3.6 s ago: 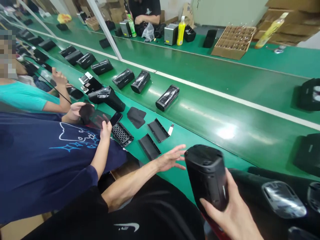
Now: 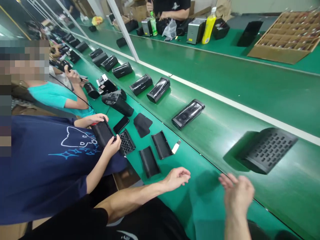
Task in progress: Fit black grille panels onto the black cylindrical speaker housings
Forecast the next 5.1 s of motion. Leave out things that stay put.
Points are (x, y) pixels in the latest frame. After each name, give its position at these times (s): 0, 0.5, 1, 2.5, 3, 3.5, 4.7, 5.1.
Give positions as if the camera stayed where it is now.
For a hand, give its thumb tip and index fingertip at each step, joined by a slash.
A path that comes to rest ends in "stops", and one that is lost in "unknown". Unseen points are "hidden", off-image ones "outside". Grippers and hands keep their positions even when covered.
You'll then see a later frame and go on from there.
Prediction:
curved black grille panel: (162, 145) (162, 145) (162, 145) (195, 223) (195, 229) (196, 217) (204, 221) (202, 218)
left hand: (180, 163)/(181, 159) (172, 161)/(171, 161) (156, 165)/(158, 166) (175, 193)/(169, 190) (174, 204)/(168, 196) (175, 195)/(169, 190) (181, 204)/(174, 196) (180, 201)/(172, 193)
right hand: (238, 174)/(240, 175) (211, 229)/(214, 230) (181, 123)/(204, 125) unknown

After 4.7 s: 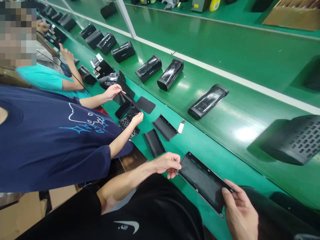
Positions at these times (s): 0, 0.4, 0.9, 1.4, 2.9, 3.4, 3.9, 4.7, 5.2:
black cylindrical speaker housing: hidden hidden hidden hidden (202, 185) (208, 180) (214, 176) (195, 168) (197, 160)
curved black grille panel: (204, 182) (202, 179) (199, 174) (190, 139) (170, 148) (175, 156) (180, 161) hidden hidden
left hand: (183, 170)/(176, 165) (182, 167)/(175, 163) (179, 156)/(175, 159) unknown
right hand: (223, 186)/(226, 181) (221, 184)/(224, 180) (223, 183)/(221, 178) (206, 153)/(207, 150) unknown

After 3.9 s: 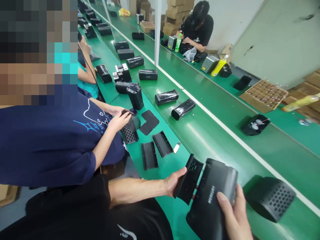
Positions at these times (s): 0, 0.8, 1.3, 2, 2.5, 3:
black cylindrical speaker housing: (213, 199) (196, 189) (198, 182) (197, 205) (205, 202) (185, 214)
left hand: (185, 168)/(199, 184) (190, 173)/(198, 181) (193, 169)/(192, 170) (187, 179)/(194, 164) unknown
right hand: (222, 189)/(238, 185) (199, 173)/(217, 174) (183, 200)/(215, 210) (201, 234)/(218, 225) (206, 218)/(232, 215) (185, 239)/(197, 210)

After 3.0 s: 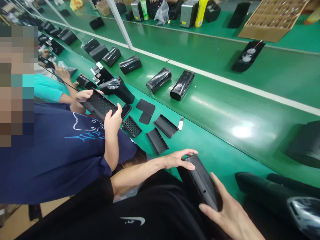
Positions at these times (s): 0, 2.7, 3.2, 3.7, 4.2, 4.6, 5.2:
black cylindrical speaker housing: (200, 183) (210, 157) (261, 113) (264, 112) (268, 111) (273, 110) (273, 110)
curved black grille panel: hidden (211, 155) (268, 110) (271, 110) (275, 109) (280, 108) (280, 108)
curved black grille panel: (166, 126) (166, 126) (166, 126) (166, 126) (172, 134) (201, 158) (203, 166)
left hand: (171, 149)/(176, 140) (194, 149)/(191, 144) (186, 110)/(179, 106) (158, 113)/(158, 112) (161, 117)/(162, 122) (185, 139)/(185, 138) (186, 150)/(186, 144)
right hand: (207, 204)/(215, 176) (214, 185)/(208, 180) (256, 124)/(252, 122) (195, 133)/(195, 135) (184, 133)/(185, 135) (219, 163)/(219, 159) (223, 172)/(225, 170)

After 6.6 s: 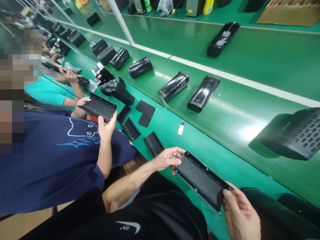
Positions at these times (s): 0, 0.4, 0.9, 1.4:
curved black grille panel: (202, 180) (202, 180) (201, 177) (199, 174)
left hand: (182, 164)/(185, 154) (181, 163)/(184, 153) (181, 160)/(184, 152) (180, 158)/(183, 153)
right hand: (224, 188)/(227, 185) (222, 188)/(226, 184) (223, 185)/(225, 183) (220, 182)/(223, 182)

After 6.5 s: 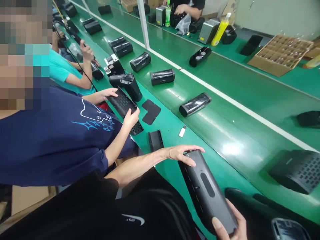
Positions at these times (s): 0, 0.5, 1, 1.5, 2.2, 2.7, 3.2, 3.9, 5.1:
black cylindrical speaker housing: (207, 192) (211, 185) (209, 189) (198, 199) (196, 196) (191, 195) (192, 195) (195, 184) hidden
curved black grille panel: hidden hidden hidden hidden hidden (192, 195) (193, 194) (196, 183) hidden
curved black grille panel: (122, 103) (122, 103) (122, 103) (122, 103) (122, 103) (122, 103) (122, 103) (122, 103) (175, 125)
left hand: (196, 153)/(201, 150) (152, 109)/(158, 113) (200, 166)/(204, 152) (179, 176)/(189, 163) (184, 170)/(185, 163) unknown

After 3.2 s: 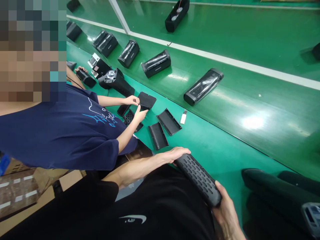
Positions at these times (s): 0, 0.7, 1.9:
black cylindrical speaker housing: (198, 179) (200, 167) hidden
curved black grille panel: (199, 178) (201, 166) hidden
left hand: (191, 152)/(188, 155) (197, 145)/(191, 141) (169, 105)/(168, 105)
right hand: (213, 180)/(211, 183) (214, 177)/(213, 174) (176, 123)/(178, 126)

